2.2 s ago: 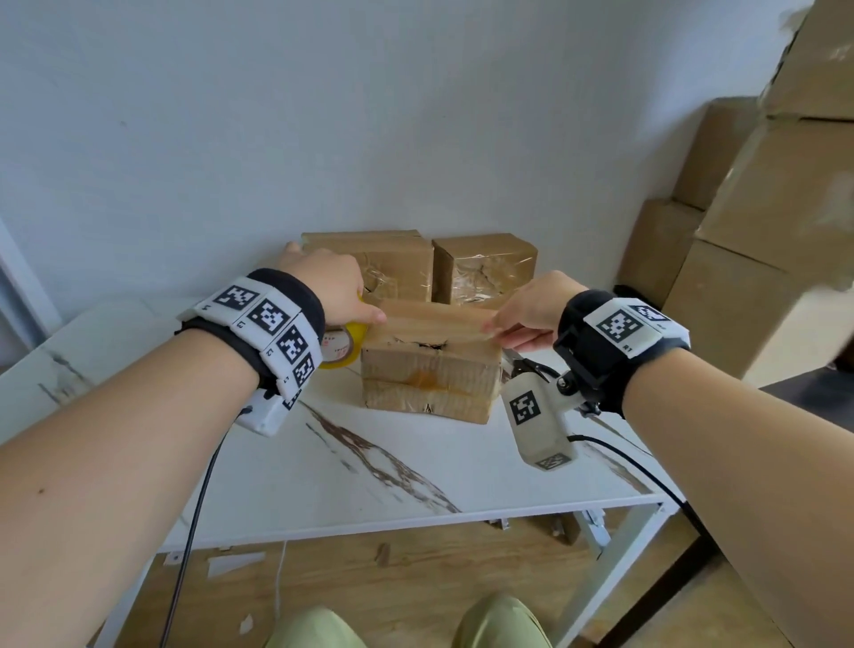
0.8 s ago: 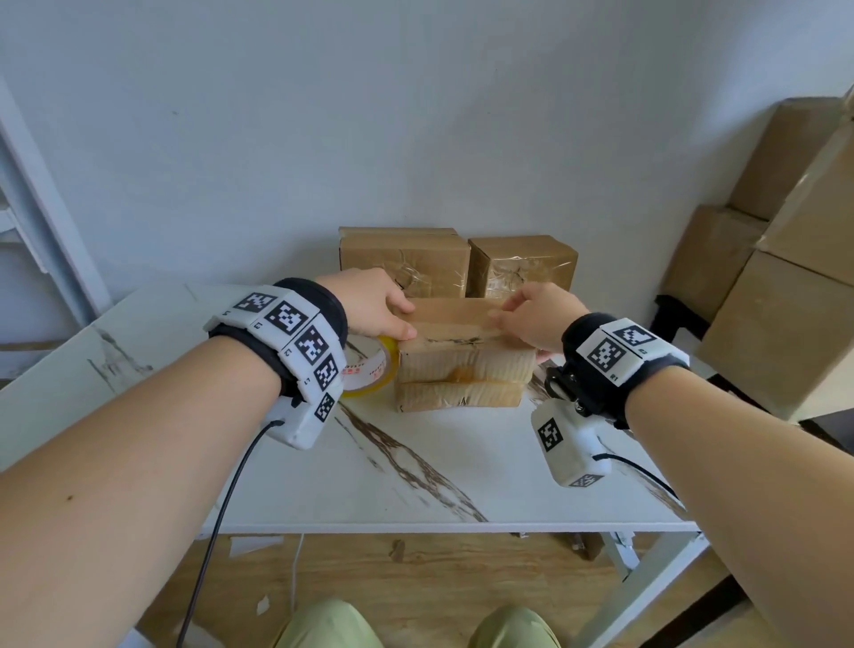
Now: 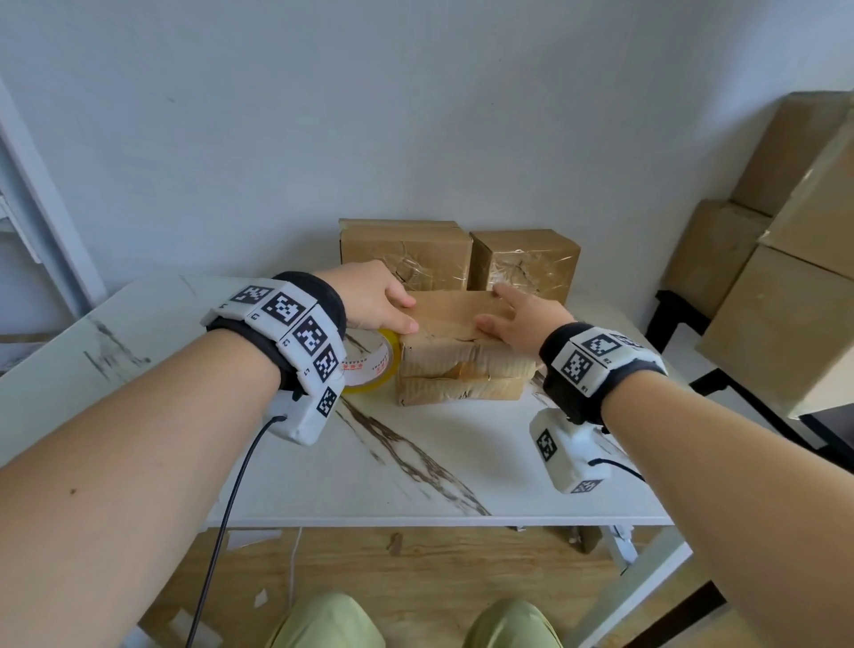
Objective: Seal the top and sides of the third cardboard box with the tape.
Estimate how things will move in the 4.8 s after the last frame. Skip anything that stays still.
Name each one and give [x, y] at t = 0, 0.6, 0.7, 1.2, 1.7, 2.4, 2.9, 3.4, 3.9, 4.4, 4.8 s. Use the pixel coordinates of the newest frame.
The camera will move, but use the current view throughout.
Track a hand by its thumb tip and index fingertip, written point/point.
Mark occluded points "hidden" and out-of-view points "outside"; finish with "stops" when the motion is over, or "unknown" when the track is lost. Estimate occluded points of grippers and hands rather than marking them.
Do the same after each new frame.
small worn cardboard box: [463, 347] [447, 354] [446, 351] [436, 359] [432, 354] [409, 312] [431, 309] [477, 322] [470, 327] [464, 329] [468, 321]
yellow tape roll: [367, 359] [356, 362] [352, 355] [349, 355] [312, 361] [286, 311] [333, 319] [391, 323] [383, 315] [380, 308] [371, 291]
left hand: [420, 325]/[416, 299] [411, 325]/[406, 299] [400, 307]/[378, 317] [384, 294]/[362, 323] [363, 319]/[314, 330] [330, 256]/[288, 280] [372, 271]/[349, 294] [438, 286]/[412, 297] [402, 255]/[393, 279] [405, 241]/[387, 286] [390, 224]/[361, 264]
right hand: [472, 317]/[495, 287] [417, 371]/[414, 290] [423, 375]/[411, 288] [385, 377]/[368, 315] [397, 392]/[368, 321] [386, 281]/[393, 231] [430, 279]/[426, 225] [428, 249]/[445, 215] [419, 265]/[455, 246] [432, 259]/[447, 257] [455, 252]/[453, 267]

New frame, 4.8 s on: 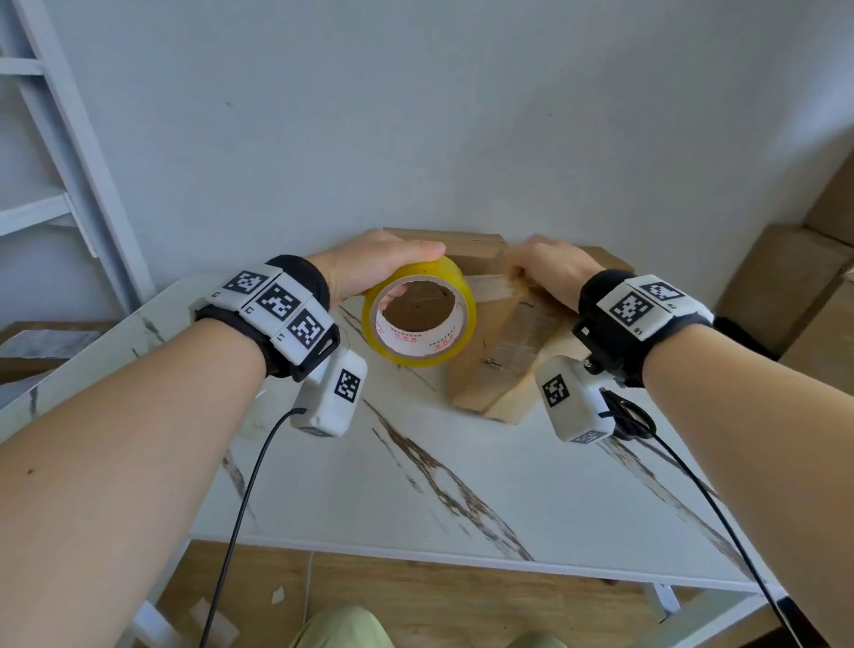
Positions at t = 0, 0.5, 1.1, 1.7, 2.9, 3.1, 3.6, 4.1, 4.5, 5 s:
small worn cardboard box: [516, 347] [507, 343] [495, 342] [490, 344] [486, 345] [484, 344] [459, 346] [476, 344] [455, 318] [484, 326]
yellow tape roll: [419, 311] [387, 320] [375, 324] [387, 332] [392, 357] [385, 347] [376, 349] [314, 312] [326, 301] [372, 305]
left hand: [443, 242]/[412, 283] [431, 260]/[404, 290] [424, 294]/[381, 295] [432, 298]/[394, 297] [436, 312]/[395, 331] [406, 289]/[395, 315] [409, 292]/[386, 320] [366, 268]/[335, 282] [379, 255]/[351, 267] [418, 256]/[397, 271]
right hand: [507, 273]/[505, 290] [548, 297]/[563, 295] [551, 315]/[548, 313] [552, 324]/[534, 317] [439, 341]/[460, 285] [457, 369]/[459, 284] [421, 365]/[405, 307] [436, 326]/[438, 287] [459, 300]/[462, 246] [511, 304]/[512, 254]

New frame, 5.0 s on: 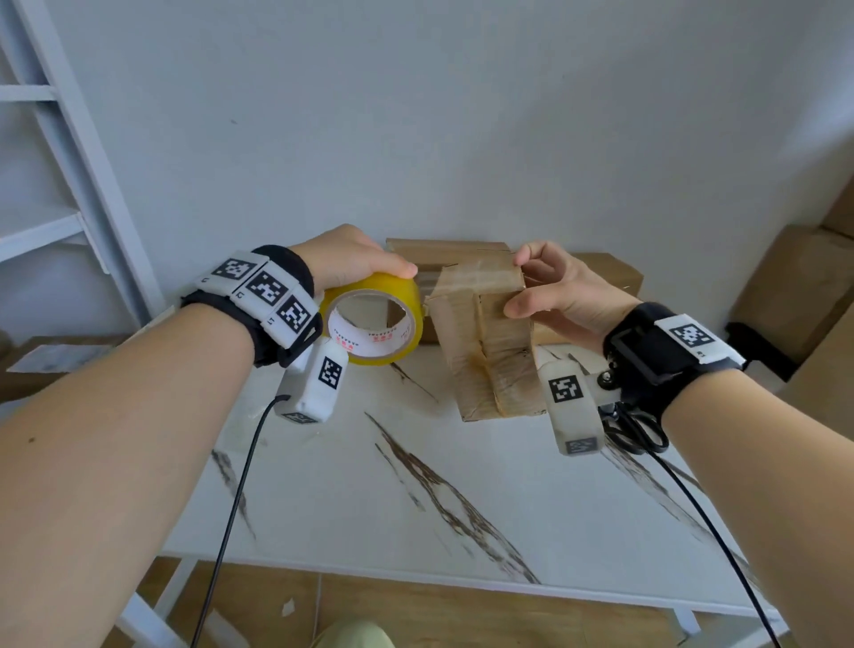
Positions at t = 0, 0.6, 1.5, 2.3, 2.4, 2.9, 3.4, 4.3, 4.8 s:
small worn cardboard box: [486, 339] [507, 337] [516, 344] [525, 346] [525, 345] [522, 347] [513, 353] [502, 356] [501, 357]
yellow tape roll: [372, 319] [414, 331] [427, 322] [422, 324] [428, 322] [400, 332] [386, 356] [398, 364] [405, 367]
left hand: [418, 269]/[398, 284] [459, 284]/[430, 303] [453, 264]/[437, 298] [452, 261]/[434, 301] [458, 258]/[437, 302] [442, 281]/[406, 304] [436, 325]/[387, 315] [443, 327]/[459, 299] [482, 332]/[457, 311]
right hand: [512, 317]/[513, 265] [545, 338]/[546, 289] [474, 282]/[494, 254] [507, 279]/[508, 282] [516, 278]/[518, 287] [547, 300]/[543, 315] [554, 330]/[546, 327] [515, 330]/[532, 294] [497, 337]/[535, 302]

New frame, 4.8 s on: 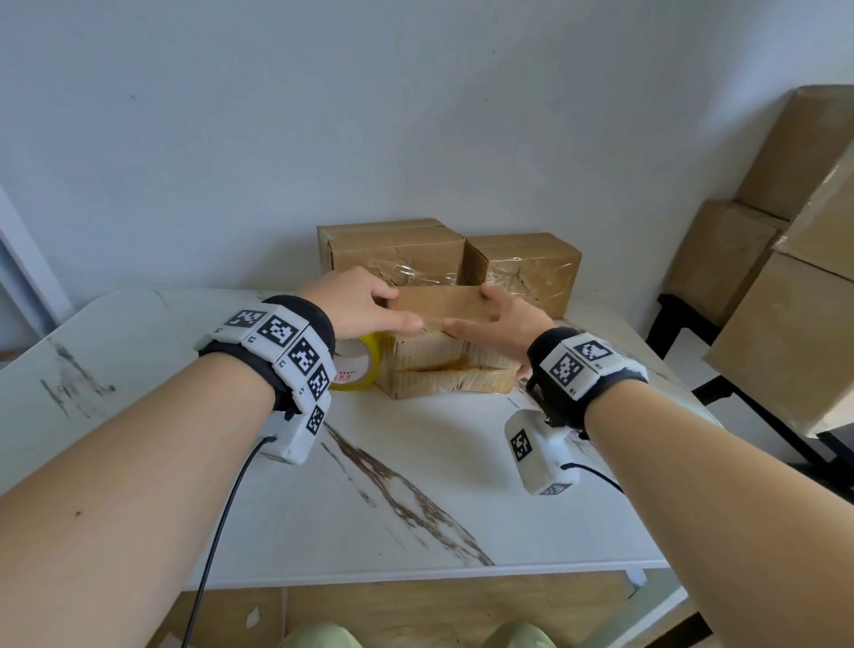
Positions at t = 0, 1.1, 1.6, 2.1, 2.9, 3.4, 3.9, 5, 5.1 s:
small worn cardboard box: [448, 342] [456, 344] [458, 345] [453, 343] [459, 345] [466, 348] [481, 366] [506, 509] [506, 509]
yellow tape roll: [350, 359] [354, 371] [354, 374] [355, 371] [365, 378] [361, 385] [371, 387] stops
black-handled scissors: [560, 397] [560, 397] [560, 397] [566, 398] [572, 399] [623, 382] [577, 337] [551, 431] [549, 437]
left hand: [426, 318]/[401, 297] [396, 320]/[402, 294] [399, 328]/[400, 301] [402, 327]/[399, 300] [407, 332]/[400, 306] [390, 325]/[399, 301] [391, 315]/[394, 305] [396, 325]/[393, 316] [396, 327]/[395, 316]
right hand: [442, 322]/[480, 284] [499, 307]/[471, 289] [506, 301]/[495, 281] [483, 364]/[467, 297] [561, 406]/[576, 384] [595, 362]/[599, 351] [487, 311]/[518, 344] [466, 343]/[495, 391] [463, 343]/[494, 391]

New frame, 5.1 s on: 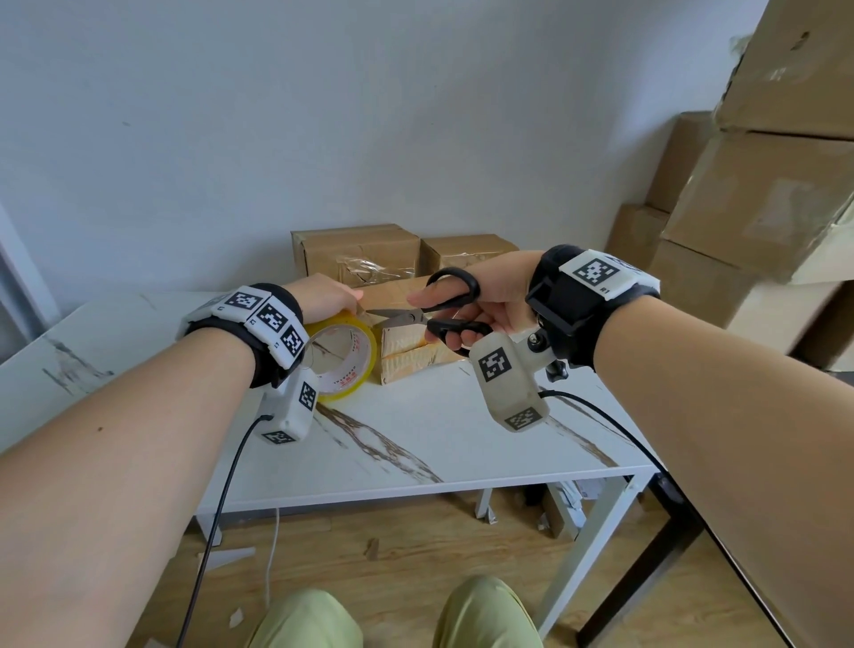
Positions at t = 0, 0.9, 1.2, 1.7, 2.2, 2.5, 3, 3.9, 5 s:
small worn cardboard box: [414, 334] [414, 334] [414, 334] [414, 334] [414, 334] [414, 334] [418, 303] [376, 295] [98, 192]
yellow tape roll: [338, 357] [339, 358] [338, 358] [335, 362] [299, 343] [304, 363] [268, 375] stops
black-handled scissors: [434, 313] [420, 318] [411, 321] [407, 320] [504, 287] [522, 346] hidden hidden hidden
left hand: [360, 306]/[360, 300] [361, 306]/[355, 304] [364, 305]/[354, 307] [367, 300]/[351, 313] [319, 309]/[313, 305] [330, 350]/[319, 327] [388, 303]/[357, 288] [355, 295]/[346, 318] [168, 231]/[158, 175]
right hand: [407, 301]/[433, 339] [391, 305]/[417, 340] [376, 311]/[402, 340] [377, 306]/[397, 324] [489, 275]/[502, 283] [506, 338]/[515, 341] [461, 294]/[471, 335] [390, 308]/[411, 327] [229, 221]/[204, 174]

